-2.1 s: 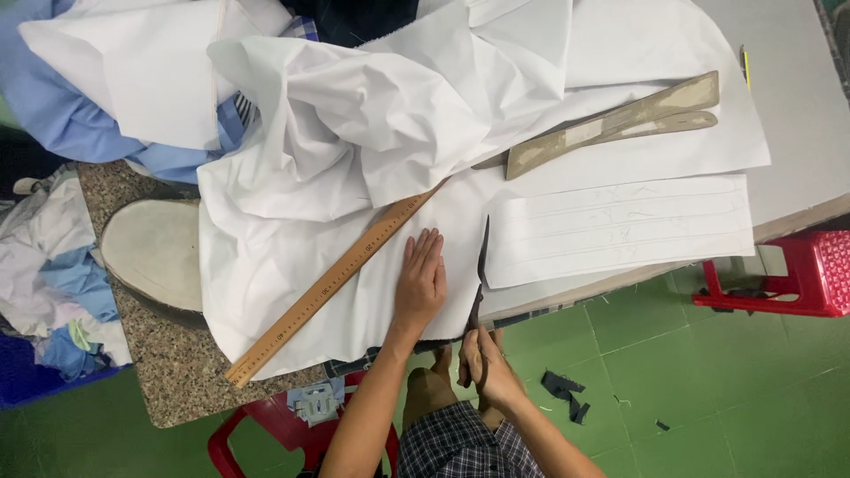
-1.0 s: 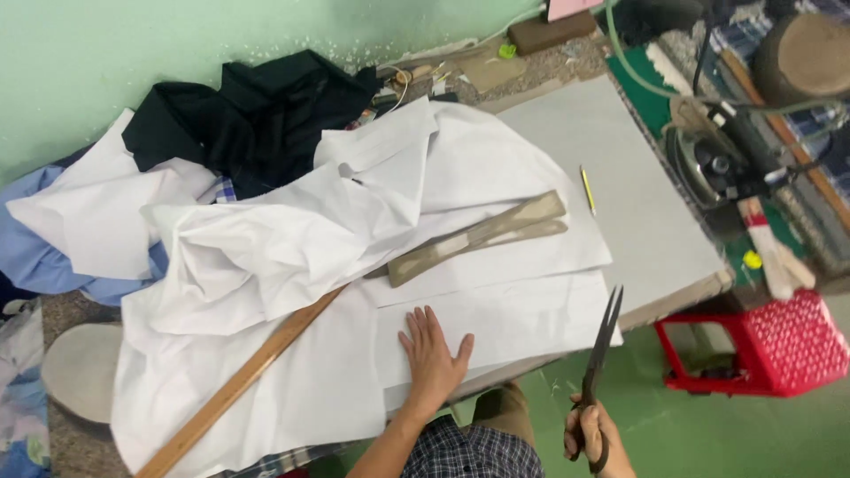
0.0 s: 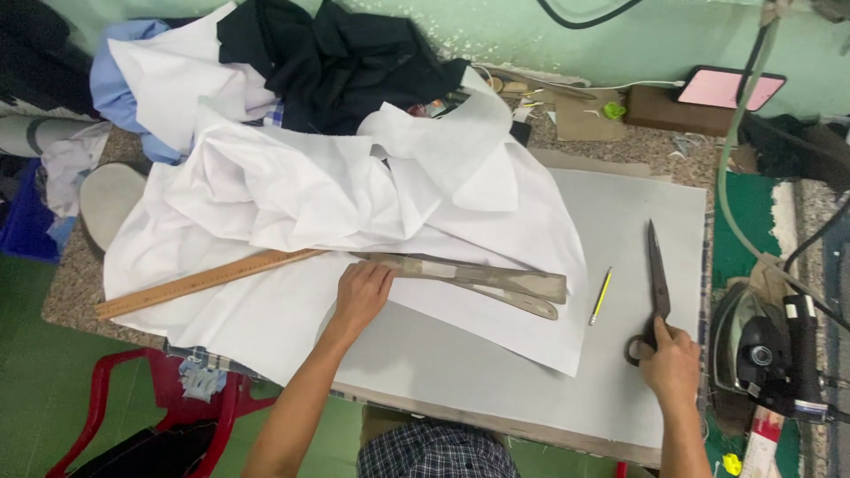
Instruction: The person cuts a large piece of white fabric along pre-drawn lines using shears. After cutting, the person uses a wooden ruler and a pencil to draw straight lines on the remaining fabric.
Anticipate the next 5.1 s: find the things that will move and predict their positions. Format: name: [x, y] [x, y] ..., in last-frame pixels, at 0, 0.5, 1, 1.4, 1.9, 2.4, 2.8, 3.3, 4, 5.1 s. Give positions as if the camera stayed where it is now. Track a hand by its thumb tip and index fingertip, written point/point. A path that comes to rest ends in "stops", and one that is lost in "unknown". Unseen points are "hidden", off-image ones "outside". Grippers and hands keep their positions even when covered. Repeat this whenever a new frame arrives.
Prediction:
wooden ruler: [210, 279] [210, 279] [210, 279] [210, 279] [210, 279] [210, 279] [210, 279] [210, 279] [155, 304] [323, 237]
wide cardboard collar template: [462, 275] [461, 286] [452, 315] [443, 311] [451, 317] [454, 307] [447, 307] [456, 323] [471, 298] [478, 224]
narrow cardboard collar-band template: [465, 285] [457, 298] [444, 325] [446, 323] [447, 327] [450, 318] [449, 319] [440, 326] [447, 315] [447, 315]
large white fabric: [339, 239] [347, 248] [340, 263] [337, 253] [341, 257] [353, 249] [352, 244] [348, 246] [327, 251] [350, 258]
left hand: [389, 267]/[388, 271] [319, 302]/[315, 276] [343, 323]/[336, 307] [357, 282]/[358, 284] [415, 285]/[416, 286] [379, 289]/[373, 261] [372, 296]/[371, 270] [291, 287]/[290, 267] [244, 271]/[245, 264] [392, 266]/[388, 256]
right hand: [644, 345]/[663, 316] [476, 337]/[491, 315] [493, 342]/[499, 325] [500, 323]/[511, 305] [530, 309]/[544, 296] [553, 227]/[574, 227] [486, 303]/[499, 276] [474, 339]/[494, 309] [503, 330]/[506, 326] [545, 261]/[561, 243]

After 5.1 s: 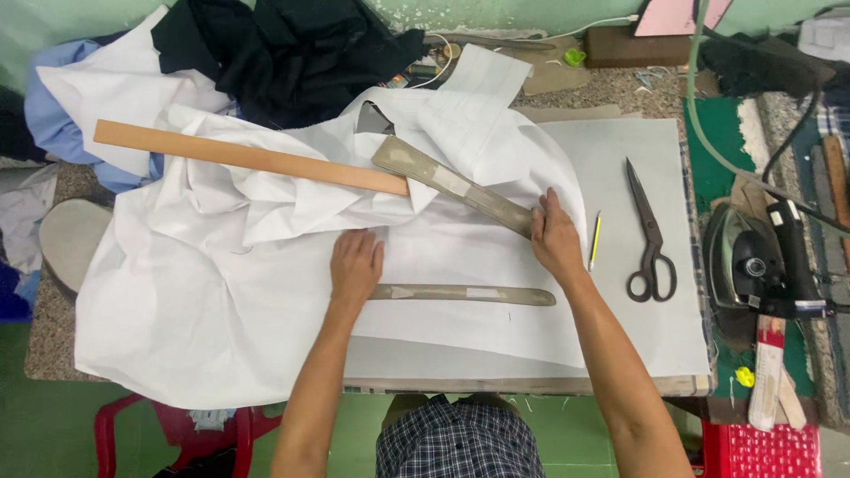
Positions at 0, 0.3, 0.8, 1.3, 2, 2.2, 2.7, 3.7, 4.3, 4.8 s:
yellow pencil: [594, 242] [594, 242] [594, 242] [593, 234] [566, 342] [547, 331] [546, 329] [497, 305] [419, 300] [531, 310]
narrow cardboard collar-band template: [448, 292] [448, 292] [448, 292] [440, 276] [460, 316] stops
left hand: [383, 248]/[377, 238] [341, 217]/[321, 215] [335, 238]/[320, 220] [421, 287]/[424, 269] [449, 328]/[447, 315] [453, 341]/[440, 313] [436, 348]/[418, 318] [477, 350]/[463, 321] [477, 347]/[465, 323] [488, 342]/[481, 320]
right hand: [534, 213]/[547, 192] [536, 198]/[552, 178] [541, 199]/[564, 177] [592, 245]/[603, 248] [564, 347]/[568, 331] [539, 340]/[544, 319] [541, 339]/[544, 318] [483, 309]/[482, 303] [415, 304]/[413, 303] [522, 315]/[523, 313]

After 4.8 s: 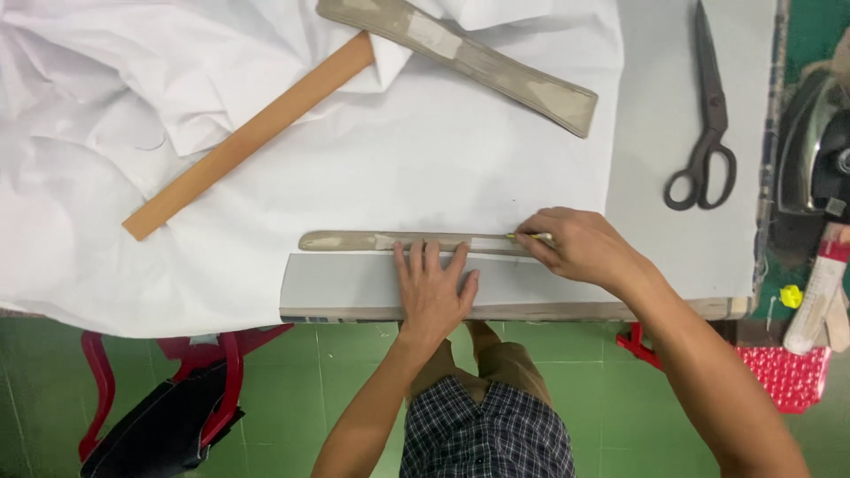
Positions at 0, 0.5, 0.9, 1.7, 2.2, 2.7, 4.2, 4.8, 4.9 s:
yellow pencil: [531, 236] [540, 237] [614, 270] [435, 282] [449, 277] [684, 283] [561, 260] [524, 242] [455, 230]
left hand: [476, 275]/[467, 248] [576, 293]/[574, 272] [571, 291]/[583, 267] [516, 236]/[574, 261] [521, 238]/[575, 262] [532, 250]/[572, 253] [356, 264]/[322, 242] [391, 282]/[367, 246] [391, 281]/[367, 247]
right hand: [519, 243]/[521, 240] [534, 242]/[533, 240] [601, 272]/[600, 270] [418, 277]/[417, 277] [440, 275]/[444, 282] [667, 291]/[669, 278] [531, 286]/[540, 265] [521, 250]/[511, 236] [460, 232]/[447, 226]

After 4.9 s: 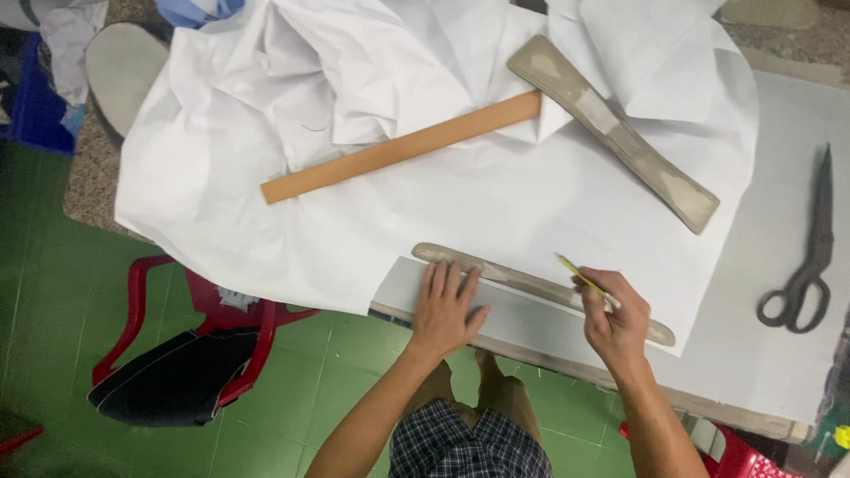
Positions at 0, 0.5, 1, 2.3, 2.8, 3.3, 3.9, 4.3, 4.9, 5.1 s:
yellow pencil: [587, 280] [563, 285] [661, 337] [431, 219] [426, 225] [697, 331] [437, 286] [460, 290] [369, 281] [439, 291]
narrow cardboard collar-band template: [545, 289] [529, 280] [552, 288] stops
left hand: [490, 305]/[479, 268] [456, 286]/[434, 252] [459, 287]/[441, 254] [490, 309]/[486, 269] [490, 305]/[489, 265] [476, 296]/[498, 271] [448, 256]/[498, 277] [445, 256]/[502, 278] [444, 257]/[500, 276] [442, 250]/[502, 278]
right hand: [587, 282]/[577, 274] [547, 301]/[544, 286] [621, 348]/[644, 331] [422, 216]/[428, 221] [420, 225]/[426, 227] [688, 332]/[674, 332] [433, 284]/[430, 278] [456, 287]/[456, 284] [364, 265]/[364, 272] [434, 285]/[430, 280]

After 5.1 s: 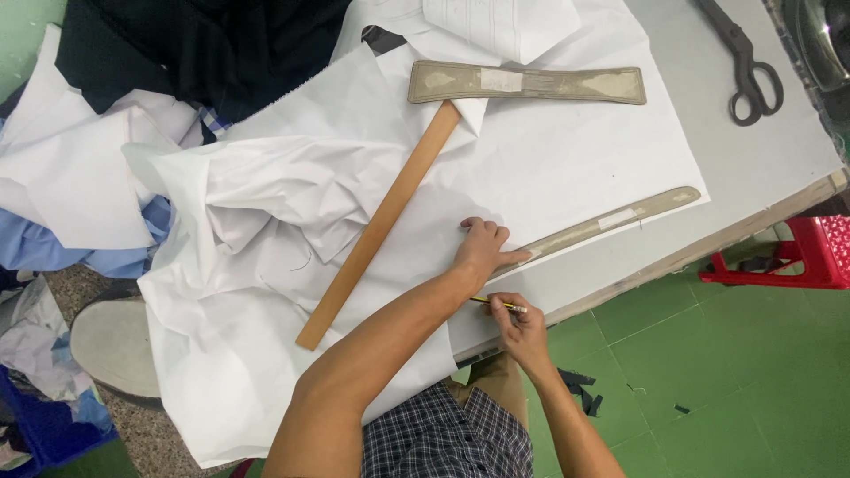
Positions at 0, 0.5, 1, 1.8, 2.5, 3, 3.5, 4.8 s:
yellow pencil: [498, 304] [539, 273] [672, 196] [444, 257] [660, 182] [735, 173] [685, 234] [590, 191]
narrow cardboard collar-band template: [574, 234] [574, 234] [560, 237] [569, 231] [569, 231] [569, 231] [551, 216] [451, 223]
left hand: [470, 270]/[532, 252] [473, 271]/[529, 252] [523, 288]/[526, 268] [549, 277]/[524, 254] [559, 273]/[533, 244] [588, 260]/[567, 239] [540, 238]/[534, 239] [453, 238]/[436, 232]
right hand: [490, 302]/[484, 301] [535, 276]/[533, 272] [667, 191]/[664, 193] [440, 266]/[448, 263] [654, 193]/[648, 188] [728, 179]/[720, 173] [674, 234]/[667, 231] [580, 213]/[583, 191]

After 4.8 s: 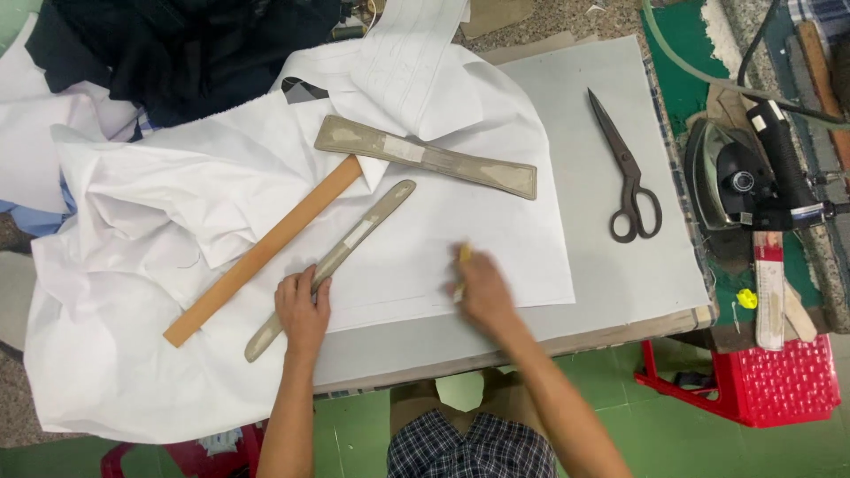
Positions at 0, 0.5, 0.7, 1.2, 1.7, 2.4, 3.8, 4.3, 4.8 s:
yellow pencil: [462, 270] [629, 261] [581, 281] [528, 277] [523, 276] [551, 274] [546, 259] [526, 268] [465, 254]
narrow cardboard collar-band template: [329, 266] [424, 291] [436, 285] stops
left hand: [327, 279]/[313, 270] [412, 305]/[408, 286] [425, 295]/[424, 278] [446, 311]/[425, 277] [314, 302]/[285, 287] [418, 308]/[394, 281] [469, 315]/[445, 286] [434, 304]/[403, 274] [471, 312]/[448, 282]
right hand: [448, 287]/[457, 267] [601, 264]/[619, 250] [560, 283]/[570, 268] [513, 289]/[515, 272] [511, 288]/[510, 272] [531, 281]/[534, 269] [537, 265]/[528, 255] [517, 280]/[512, 268] [459, 259]/[454, 256]

